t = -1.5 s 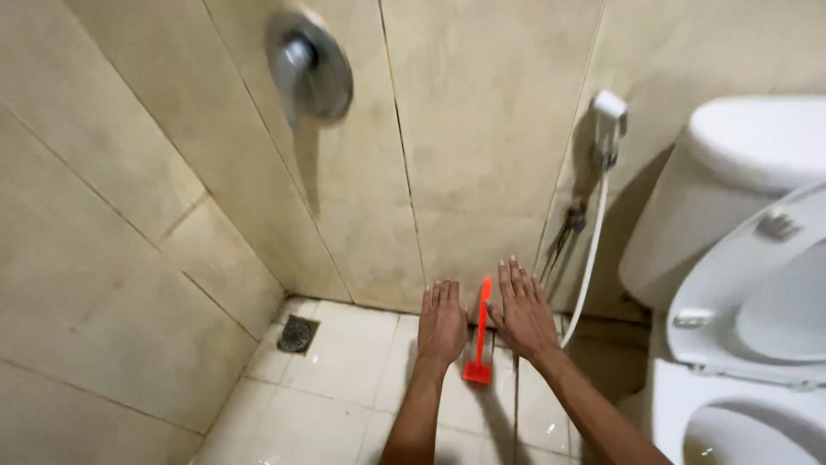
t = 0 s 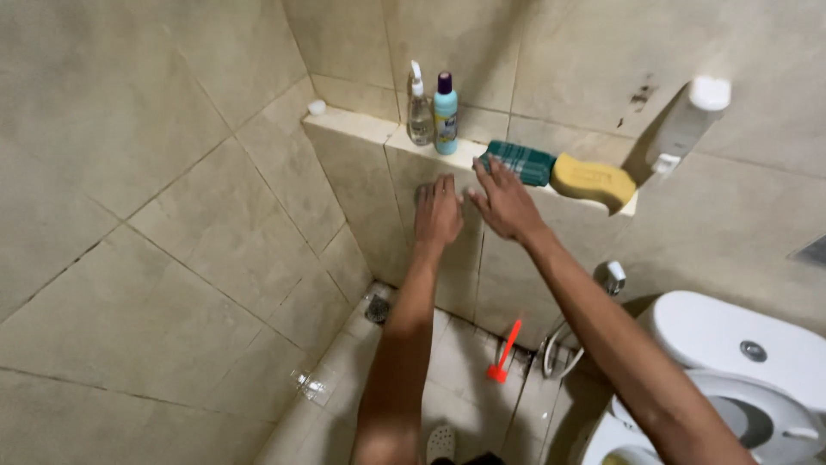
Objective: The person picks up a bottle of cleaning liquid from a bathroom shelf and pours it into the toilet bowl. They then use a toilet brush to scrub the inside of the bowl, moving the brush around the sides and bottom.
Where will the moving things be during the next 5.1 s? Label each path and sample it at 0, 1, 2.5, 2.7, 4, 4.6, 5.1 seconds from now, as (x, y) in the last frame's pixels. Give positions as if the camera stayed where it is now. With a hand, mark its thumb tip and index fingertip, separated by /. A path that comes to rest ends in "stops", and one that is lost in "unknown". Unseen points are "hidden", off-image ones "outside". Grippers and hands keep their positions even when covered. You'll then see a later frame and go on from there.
light blue cleaner bottle: (445, 123) (479, 137) (661, 170) (704, 179) (757, 226) (756, 232) (761, 237)
purple bottle cap: (444, 81) (471, 116) (665, 135) (710, 142) (772, 181) (774, 188) (780, 194)
left hand: (458, 200)/(451, 175) (469, 155)/(469, 114) (634, 182)/(665, 122) (671, 189)/(709, 133) (763, 189)/(771, 165) (767, 197)/(761, 171) (760, 202)/(757, 177)
right hand: (470, 193)/(478, 158) (456, 169)/(486, 128) (671, 155)/(645, 152) (659, 195)/(710, 158) (734, 235)/(778, 197) (737, 239)/(783, 202) (741, 242)/(787, 207)

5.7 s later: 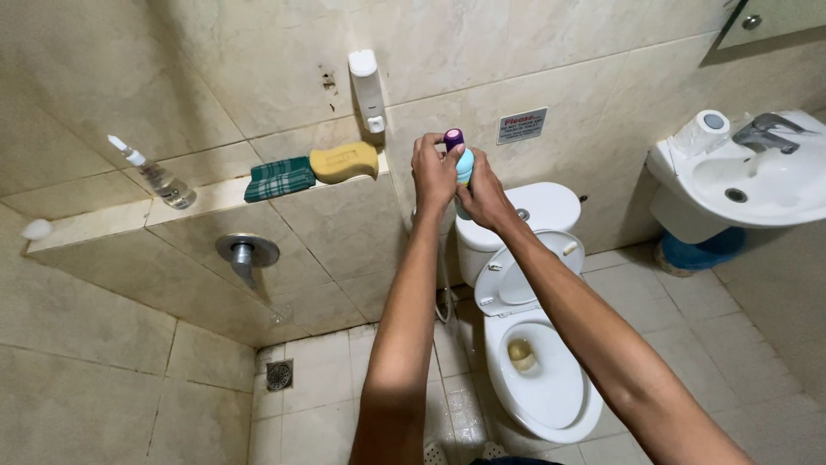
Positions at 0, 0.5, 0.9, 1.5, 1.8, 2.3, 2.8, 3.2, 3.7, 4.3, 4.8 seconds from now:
light blue cleaner bottle: (463, 174) (461, 175) (460, 178) (470, 194) (482, 202) (502, 228) (528, 241) (575, 285) (575, 327) (579, 342) (583, 371)
purple bottle cap: (453, 138) (449, 138) (443, 133) (441, 154) (457, 171) (480, 203) (509, 223) (552, 268) (563, 321) (566, 344) (572, 372)
left hand: (461, 146)/(448, 136) (461, 144)/(442, 137) (455, 136)/(437, 127) (450, 159)/(436, 146) (464, 177)/(455, 161) (487, 211)/(480, 194) (516, 230)/(508, 217) (558, 277)/(549, 261) (567, 328)/(560, 314) (570, 349)/(564, 338) (578, 377)/(571, 368)
right hand: (457, 185)/(469, 146) (455, 186)/(465, 146) (451, 190)/(465, 149) (458, 202)/(476, 176) (469, 208)/(489, 179) (487, 240)/(513, 209) (515, 257)/(544, 225) (564, 301)/(580, 259) (564, 330)/(581, 304) (566, 346)/(587, 325) (576, 381)/(587, 368)

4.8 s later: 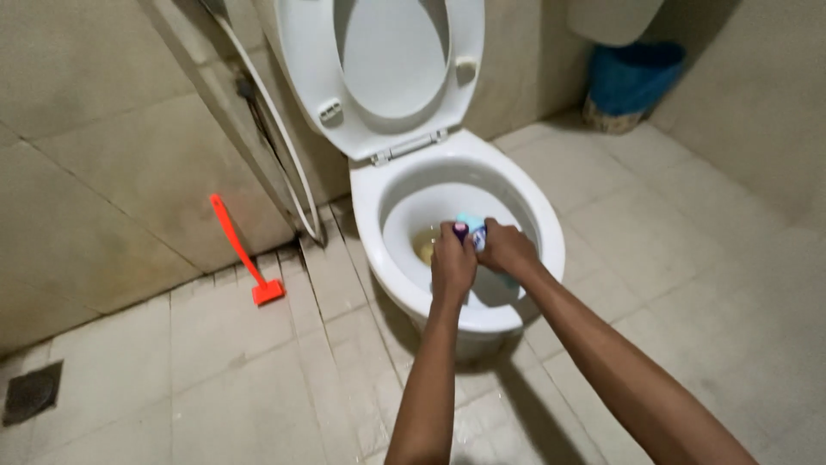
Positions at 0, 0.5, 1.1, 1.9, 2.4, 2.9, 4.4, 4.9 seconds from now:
light blue cleaner bottle: (480, 239) (497, 280) (528, 305) (548, 301) (533, 274) (495, 265) (496, 255) (549, 263)
purple bottle cap: (460, 231) (475, 273) (479, 293) (477, 301) (471, 301) (462, 300) (454, 298) (464, 295)
left hand: (469, 234)/(459, 227) (482, 280)/(474, 272) (487, 300)/(476, 292) (485, 308)/(474, 303) (481, 307)/(467, 301) (473, 307)/(458, 300) (467, 305)/(449, 298) (475, 302)/(464, 296)
right hand: (474, 254)/(486, 235) (506, 305)/(512, 296) (523, 319)/(526, 313) (534, 312)/(540, 307) (526, 283)/(524, 278) (490, 276)/(491, 258) (482, 271)/(493, 251) (542, 269)/(540, 266)

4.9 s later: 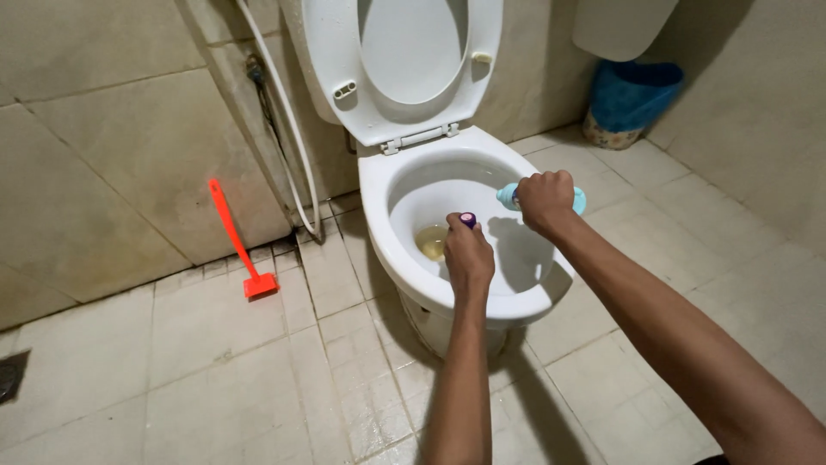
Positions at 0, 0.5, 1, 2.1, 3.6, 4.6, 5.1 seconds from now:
light blue cleaner bottle: (541, 199) (558, 212) (548, 229) (469, 215) (586, 185) (498, 250) (435, 225)
purple bottle cap: (467, 220) (468, 218) (462, 213) (444, 205) (462, 202) (470, 203) (453, 197)
left hand: (478, 225)/(466, 222) (477, 223)/(464, 221) (473, 217)/(460, 214) (460, 220)/(435, 204) (469, 226)/(455, 208) (480, 210)/(463, 204) (463, 202)/(447, 195)
right hand: (534, 205)/(532, 203) (555, 240)/(552, 216) (559, 257)/(538, 229) (473, 227)/(462, 204) (578, 209)/(575, 187) (497, 269)/(511, 255) (465, 233)/(476, 240)

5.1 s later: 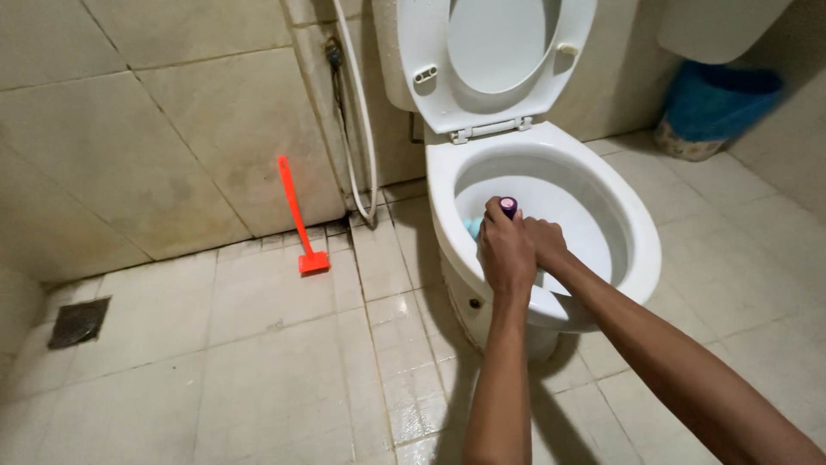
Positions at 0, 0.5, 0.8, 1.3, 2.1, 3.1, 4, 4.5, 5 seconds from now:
light blue cleaner bottle: (480, 231) (515, 204) (555, 195) (617, 197) (610, 253) (524, 224) (541, 193) (581, 188) (619, 199)
right hand: (510, 242)/(521, 252) (515, 214)/(523, 211) (541, 208)/(564, 204) (617, 219)/(631, 205) (617, 273)/(605, 243) (518, 220)/(527, 223) (525, 204)/(548, 194) (569, 204)/(590, 193) (609, 213)/(613, 201)

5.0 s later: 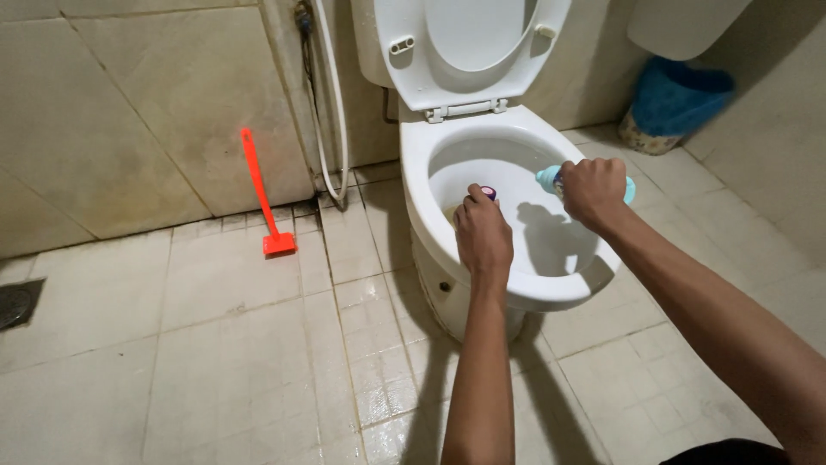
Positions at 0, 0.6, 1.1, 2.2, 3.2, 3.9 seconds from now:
light blue cleaner bottle: (585, 185) (600, 189) (569, 213) (481, 190) (541, 191) (574, 216)
left hand: (496, 201)/(479, 194) (495, 203)/(478, 196) (495, 201)/(477, 194) (492, 207)/(470, 188) (502, 229)/(492, 205) (499, 209)/(486, 200)
right hand: (575, 199)/(579, 187) (587, 211)/(595, 205) (567, 220)/(552, 222) (478, 199)/(480, 184) (534, 209)/(543, 182) (567, 225)/(566, 223)

